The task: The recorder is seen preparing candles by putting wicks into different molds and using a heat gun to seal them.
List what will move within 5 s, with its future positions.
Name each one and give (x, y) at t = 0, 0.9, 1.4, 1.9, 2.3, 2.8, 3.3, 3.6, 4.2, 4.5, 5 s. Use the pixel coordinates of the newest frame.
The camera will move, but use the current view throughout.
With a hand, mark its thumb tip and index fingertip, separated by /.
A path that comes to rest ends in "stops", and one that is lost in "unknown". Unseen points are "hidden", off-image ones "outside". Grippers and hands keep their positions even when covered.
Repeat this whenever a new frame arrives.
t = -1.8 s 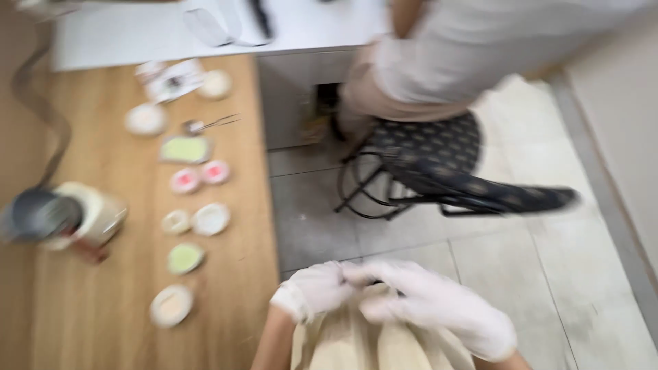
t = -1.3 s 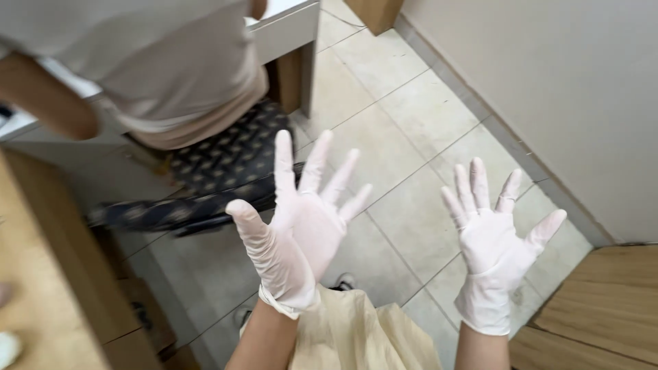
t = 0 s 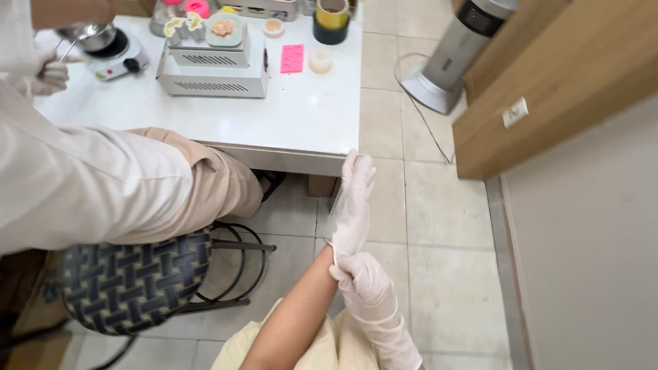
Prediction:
left hand: (359, 165)/(356, 151) (315, 66)/(336, 93) (262, 32)/(276, 34) (271, 86)/(272, 81) (259, 155)/(261, 146) (258, 167)/(258, 159) (177, 363)/(178, 342) outside outside outside outside
right hand: (336, 270)/(341, 265) (364, 82)/(362, 75) (307, 2)/(302, 2) (287, 10)/(281, 11) outside/(241, 3) (292, 59)/(251, 77) (169, 252)/(139, 278) outside outside outside outside

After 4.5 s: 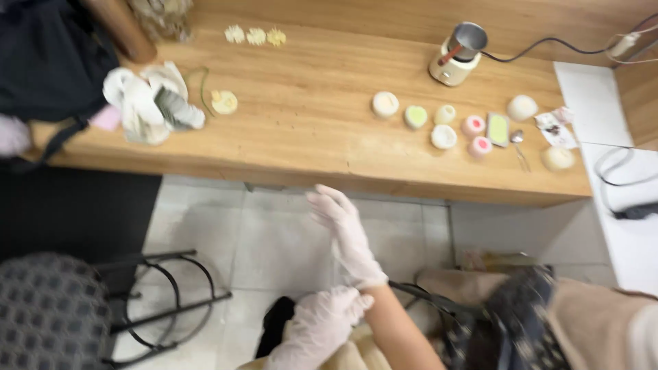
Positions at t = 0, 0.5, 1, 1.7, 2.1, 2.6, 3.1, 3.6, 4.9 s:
left hand: (369, 301)/(355, 303) (319, 155)/(312, 145) (341, 114)/(335, 110) (338, 117)/(334, 115) (341, 119)/(336, 119) (329, 147)/(328, 147) (441, 25)/(438, 30) (429, 21)/(430, 21) (362, 82)/(357, 85)
right hand: (332, 200)/(323, 188) (403, 131)/(417, 122) (402, 95)/(401, 97) (393, 94)/(392, 94) (381, 103)/(384, 99) (381, 104)/(383, 98) (468, 15)/(470, 17) (454, 32)/(454, 35) (453, 105)/(451, 106)

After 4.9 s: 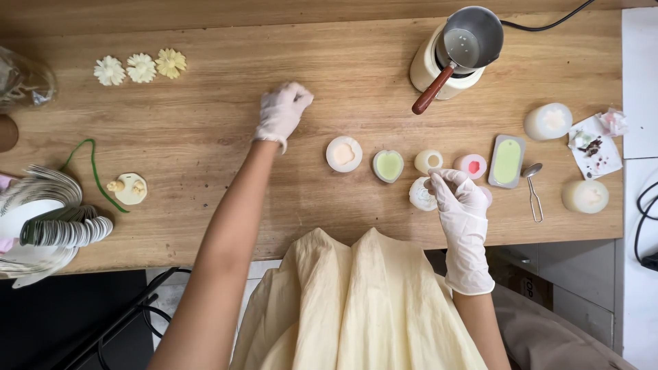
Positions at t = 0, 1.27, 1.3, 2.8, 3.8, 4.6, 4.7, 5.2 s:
left hand: (313, 97)/(306, 101) (313, 128)/(309, 131) (313, 121)/(310, 126) (445, 38)/(445, 40) (329, 144)/(326, 134) (395, 187)/(391, 136) (411, 183)/(410, 135) (430, 175)/(435, 140)
right hand: (433, 177)/(433, 172) (428, 180)/(428, 176) (429, 182)/(428, 178) (453, 185)/(453, 181) (435, 117)/(430, 109) (542, 132)/(545, 126) (539, 167)/(550, 162) (514, 188)/(524, 191)

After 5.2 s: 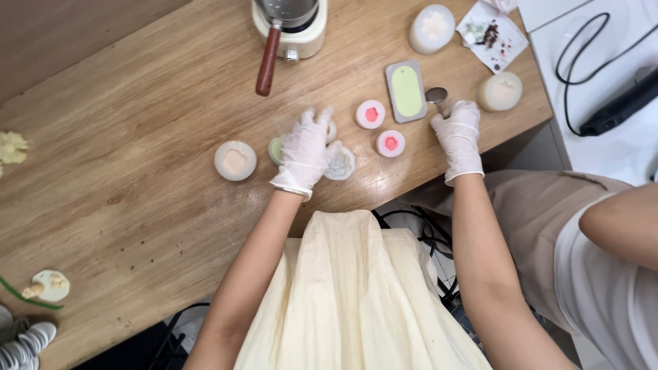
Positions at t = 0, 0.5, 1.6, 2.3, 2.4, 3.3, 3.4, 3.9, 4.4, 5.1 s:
metal spoon with wire handle: (442, 111) (323, 93) (281, 84) (286, 82) (284, 85) outside (331, 3) (319, 9) (253, 88) (254, 152)
left hand: (338, 145)/(328, 106) (308, 157)/(286, 123) (227, 215)/(214, 203) (227, 217)/(214, 205) (227, 217)/(215, 205) (225, 218)/(215, 207) (224, 218)/(213, 207) (224, 218)/(213, 209) (205, 243)/(196, 236) (203, 256)/(194, 251)
right hand: (438, 115)/(448, 114) (324, 91)/(321, 77) (282, 85)/(279, 84) (287, 81)/(288, 85) (285, 86)/(286, 90) (327, 0)/outside outside (317, 10)/(326, 15) (245, 91)/(252, 87) (234, 149)/(236, 154)

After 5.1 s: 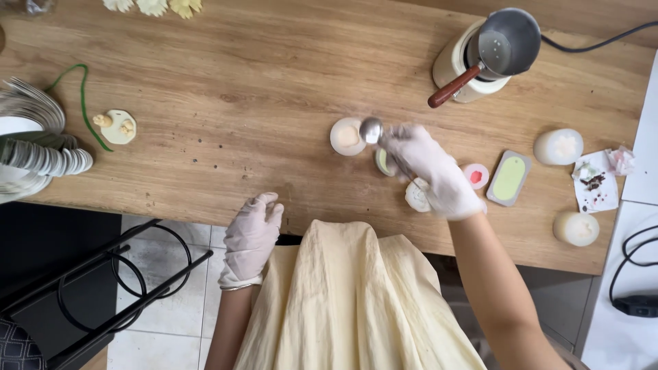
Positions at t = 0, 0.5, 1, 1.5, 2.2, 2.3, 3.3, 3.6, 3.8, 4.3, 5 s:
metal spoon with wire handle: (392, 152) (597, 65) (539, 191) (498, 237) (454, 239) stops
round cream silicone mold with peach wax: (576, 228) (576, 228) (576, 228) (576, 228) (567, 228) (564, 228) (505, 219) (469, 206) (460, 210) (456, 212) (437, 208)
left hand: (278, 209)/(271, 199) (284, 204)/(277, 194) (307, 209)/(275, 161) (345, 192)/(342, 155) (440, 234)/(447, 211) (443, 238)/(450, 216) (489, 199)/(485, 191) (461, 193)/(463, 183) (473, 199)/(460, 175) (464, 176)/(448, 191) (446, 166)/(426, 183)
right hand: (386, 141)/(380, 145) (592, 81)/(598, 61) (534, 189)/(525, 193) (480, 225)/(476, 230) (522, 219)/(586, 234) (520, 218)/(584, 230) (465, 241)/(543, 190) (489, 198)/(482, 183) (478, 196)/(473, 182) (481, 202)/(470, 185) (434, 206)/(450, 180)

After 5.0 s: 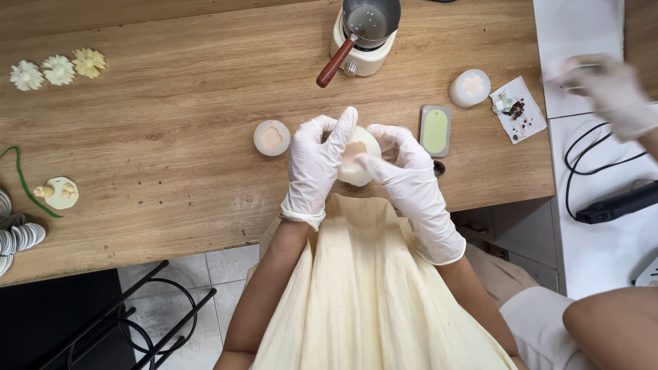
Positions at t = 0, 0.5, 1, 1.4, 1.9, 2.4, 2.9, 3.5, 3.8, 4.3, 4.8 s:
round cream silicone mold with peach wax: (357, 156) (360, 118) outside (380, 1) (365, 7) (359, 88) (358, 102) stops
left hand: (353, 115)/(347, 140) (359, 78)/(351, 101) (369, 20)/outside (361, 25)/outside (356, 9)/(346, 4) (360, 89)/(344, 62) (352, 90)/(346, 71) (345, 84)/(347, 78) (343, 85)/(348, 78) (342, 84)/(349, 75) (338, 82)/(344, 79)
right hand: (362, 159)/(371, 131) (376, 113)/(378, 93) (425, 5)/outside (415, 17)/outside (411, 6)/outside (364, 87)/(374, 69) (369, 96)/(372, 83) (373, 92)/(371, 80) (378, 91)/(373, 81) (382, 89)/(372, 82) (382, 86)/(369, 83)

